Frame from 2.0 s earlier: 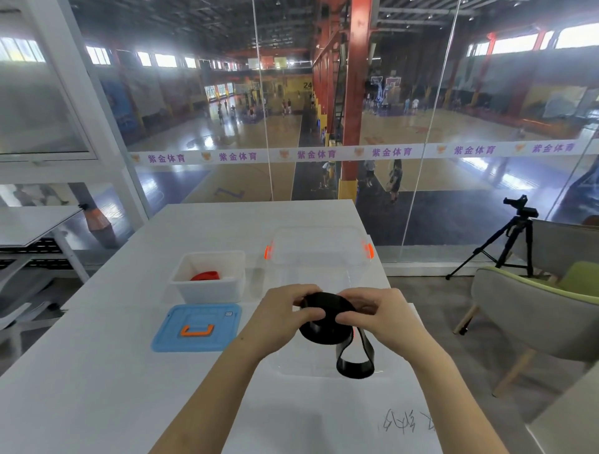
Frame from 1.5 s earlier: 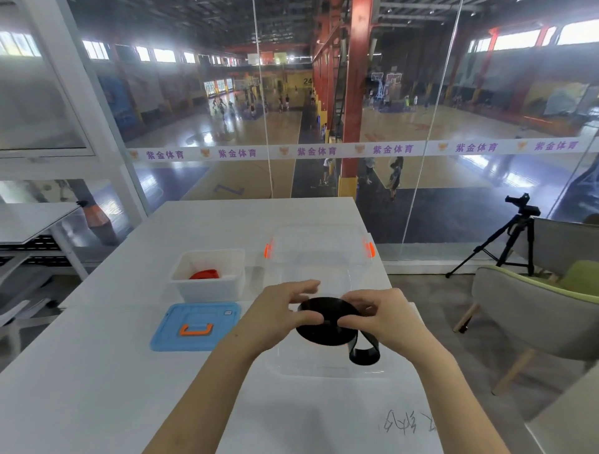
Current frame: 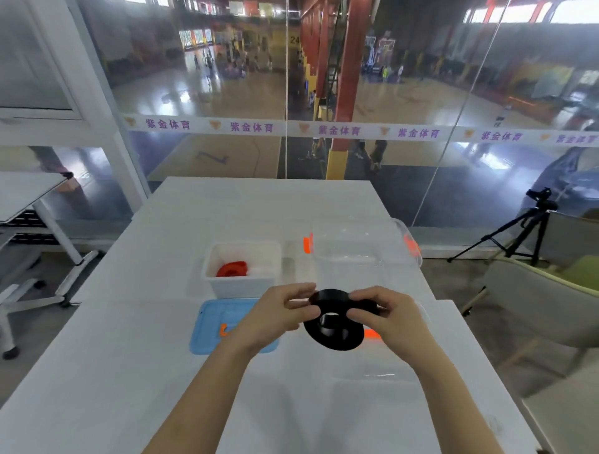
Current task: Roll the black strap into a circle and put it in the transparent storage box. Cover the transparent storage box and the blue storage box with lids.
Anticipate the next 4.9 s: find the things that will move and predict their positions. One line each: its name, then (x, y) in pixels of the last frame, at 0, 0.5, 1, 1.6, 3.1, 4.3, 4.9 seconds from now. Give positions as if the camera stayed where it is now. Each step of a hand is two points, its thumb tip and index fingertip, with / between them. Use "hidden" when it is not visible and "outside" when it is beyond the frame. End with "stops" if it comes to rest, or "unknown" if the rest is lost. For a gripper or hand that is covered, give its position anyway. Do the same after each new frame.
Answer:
black strap: (335, 319) (333, 324) (335, 288) (344, 251) (327, 259) stops
transparent lid with orange handle: (367, 337) (367, 337) (367, 337) (367, 337) (367, 337) (377, 336) (384, 344)
left hand: (318, 307)/(320, 286) (312, 311)/(324, 304) (318, 273)/(324, 271) (329, 235)/(321, 233) (336, 248)/(312, 230) (341, 338)/(323, 324) (351, 343)/(323, 329)
right hand: (351, 312)/(350, 299) (350, 322)/(352, 307) (348, 285)/(350, 267) (353, 242)/(354, 240) (342, 249)/(343, 250) (415, 338)/(418, 323) (422, 346)/(426, 338)

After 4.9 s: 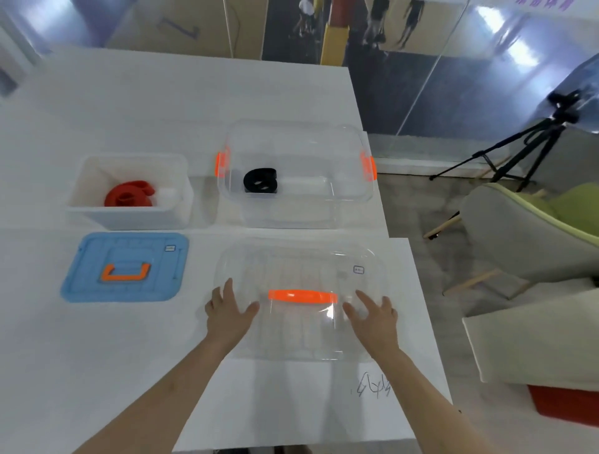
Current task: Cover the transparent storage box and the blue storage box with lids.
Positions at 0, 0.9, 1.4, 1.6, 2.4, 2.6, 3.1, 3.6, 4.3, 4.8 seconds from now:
transparent lid with orange handle: (302, 299) (297, 196) (300, 162) stops
left hand: (255, 301)/(226, 280) (240, 190)/(218, 173) (251, 156)/(238, 148) (248, 165)/(234, 149) (273, 184)/(231, 150) (275, 185)/(231, 153) (266, 176)/(235, 151) (156, 225)/(145, 205) (75, 274)/(72, 258) (61, 275)/(56, 261)
right hand: (345, 306)/(356, 293) (347, 200)/(357, 189) (342, 160)/(350, 153) (341, 163)/(350, 153) (341, 168)/(352, 153) (342, 169)/(353, 154) (338, 165)/(344, 154) (212, 216)/(209, 200) (151, 277)/(163, 260) (139, 284)/(154, 265)

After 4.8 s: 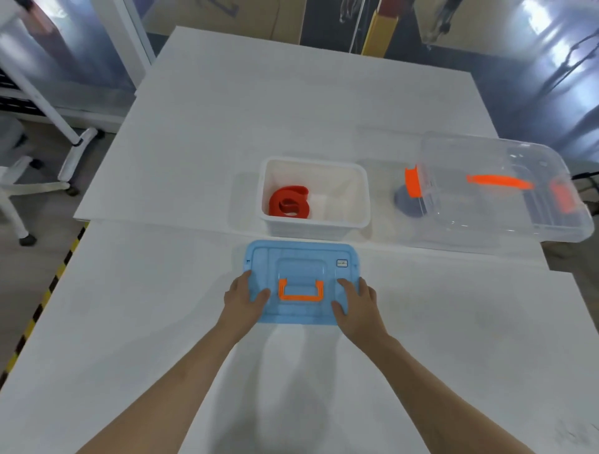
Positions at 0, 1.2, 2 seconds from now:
blue lid with orange handle: (301, 282) (314, 191) (314, 190)
left hand: (267, 287)/(248, 269) (296, 210)/(270, 196) (297, 218)/(264, 185)
right hand: (335, 303)/(341, 282) (342, 207)/(353, 193) (338, 209)/(353, 193)

